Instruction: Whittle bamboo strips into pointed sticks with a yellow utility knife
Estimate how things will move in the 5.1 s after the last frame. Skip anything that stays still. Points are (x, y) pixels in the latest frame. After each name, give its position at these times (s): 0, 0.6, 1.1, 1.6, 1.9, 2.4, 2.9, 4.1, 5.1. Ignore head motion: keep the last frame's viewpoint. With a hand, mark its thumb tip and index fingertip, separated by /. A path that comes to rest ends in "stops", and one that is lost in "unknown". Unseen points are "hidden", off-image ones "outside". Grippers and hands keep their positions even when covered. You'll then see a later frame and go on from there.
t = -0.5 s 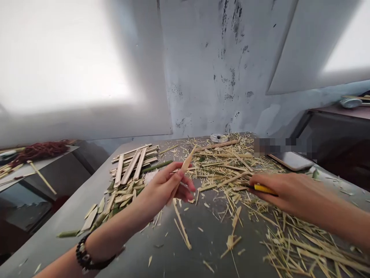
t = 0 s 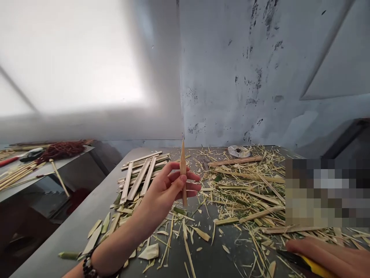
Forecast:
yellow utility knife: (312, 256) (308, 273) (299, 277) (306, 259) (314, 247) (296, 268) (332, 225) (297, 276) (320, 253)
pointed green-backed bamboo strip: (183, 171) (236, 253) (240, 256) (241, 256) (238, 245) (237, 250) (238, 251) (243, 256) (235, 247)
left hand: (190, 174)/(190, 175) (240, 239)/(246, 239) (241, 247)/(243, 266) (243, 248)/(245, 275) (237, 243)/(240, 263) (239, 248)/(237, 265) (238, 250)/(241, 272) (242, 256)/outside (239, 252)/(233, 271)

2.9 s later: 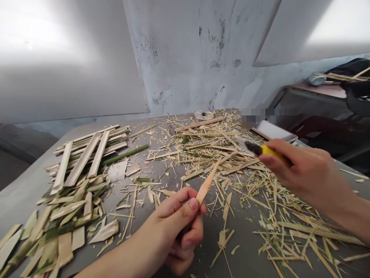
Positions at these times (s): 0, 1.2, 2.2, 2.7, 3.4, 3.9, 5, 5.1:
yellow utility knife: (270, 153) (246, 200) (263, 176) (240, 197) (245, 172) (300, 176) (250, 150) (237, 171)
pointed green-backed bamboo strip: (199, 199) (203, 202) (196, 197) (200, 202) (200, 189) (207, 202) (186, 179) (186, 177)
left hand: (199, 198)/(202, 216) (203, 202)/(201, 223) (200, 199)/(194, 219) (204, 203)/(204, 222) (216, 202)/(191, 215) (211, 204)/(222, 226) (210, 201)/(199, 182) (208, 199)/(201, 185)
right hand: (257, 160)/(263, 165) (242, 215)/(239, 195) (255, 183)/(265, 180) (227, 206)/(241, 201) (233, 174)/(254, 169) (285, 181)/(298, 186) (244, 157)/(241, 151) (229, 194)/(231, 170)

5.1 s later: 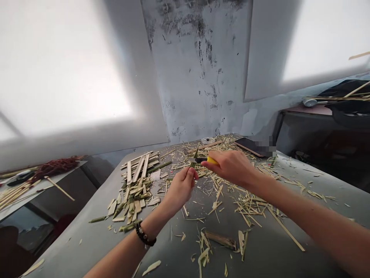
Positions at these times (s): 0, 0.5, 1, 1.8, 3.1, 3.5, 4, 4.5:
yellow utility knife: (212, 161) (234, 134) (217, 174) (245, 140) (247, 135) (225, 157) (216, 178) (248, 139)
pointed green-backed bamboo strip: (192, 166) (201, 195) (196, 181) (196, 187) (206, 195) (198, 183) (195, 182) (199, 187)
left hand: (201, 173)/(200, 172) (206, 190)/(207, 207) (199, 180)/(201, 196) (197, 185)/(201, 205) (205, 190)/(205, 211) (201, 181)/(203, 200) (195, 180)/(198, 200) (200, 185)/(202, 209)
right hand: (203, 164)/(214, 164) (223, 132)/(233, 141) (208, 179)/(219, 178) (237, 141)/(253, 147) (235, 141)/(255, 144) (215, 163)/(230, 164) (207, 181)/(221, 183) (243, 141)/(254, 151)

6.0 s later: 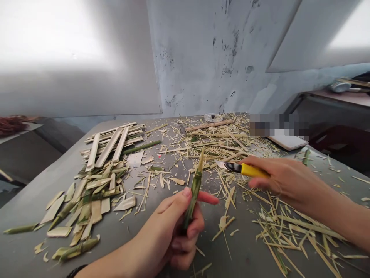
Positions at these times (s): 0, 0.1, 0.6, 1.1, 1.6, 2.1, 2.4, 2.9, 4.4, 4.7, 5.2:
yellow utility knife: (250, 171) (249, 173) (242, 181) (245, 204) (285, 162) (250, 174) (240, 193) (236, 203) (253, 151) (250, 181) (257, 165)
pointed green-backed bamboo strip: (194, 191) (192, 189) (192, 199) (188, 191) (242, 213) (208, 191) (200, 188) (203, 194) (206, 208) (200, 200) (200, 199)
left hand: (194, 189)/(216, 205) (191, 187)/(213, 199) (194, 196)/(192, 197) (201, 189)/(198, 189) (206, 200)/(224, 194) (202, 194)/(216, 220) (205, 194)/(211, 216) (208, 196)/(212, 223) (206, 207)/(209, 240) (202, 203)/(207, 229) (200, 205)/(205, 229)
right hand: (245, 180)/(244, 170) (242, 185)/(241, 169) (234, 189)/(231, 172) (218, 214)/(221, 208) (265, 160)/(268, 177) (249, 169)/(235, 166) (232, 195)/(234, 192) (235, 203)/(233, 205) (256, 157)/(262, 162) (250, 184)/(255, 188) (252, 169)/(262, 172)

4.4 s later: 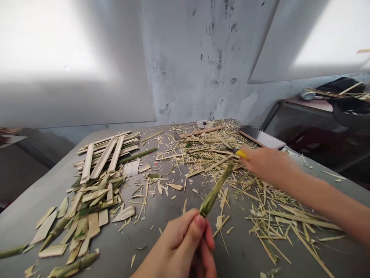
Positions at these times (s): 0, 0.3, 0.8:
yellow utility knife: (242, 154) (242, 181) (246, 167)
pointed green-backed bamboo strip: (205, 210) (199, 203) (198, 202)
left hand: (204, 208)/(209, 242) (200, 205)/(207, 231) (199, 207)/(205, 231)
right hand: (245, 160)/(251, 164) (242, 185)/(246, 188) (242, 170)/(250, 173)

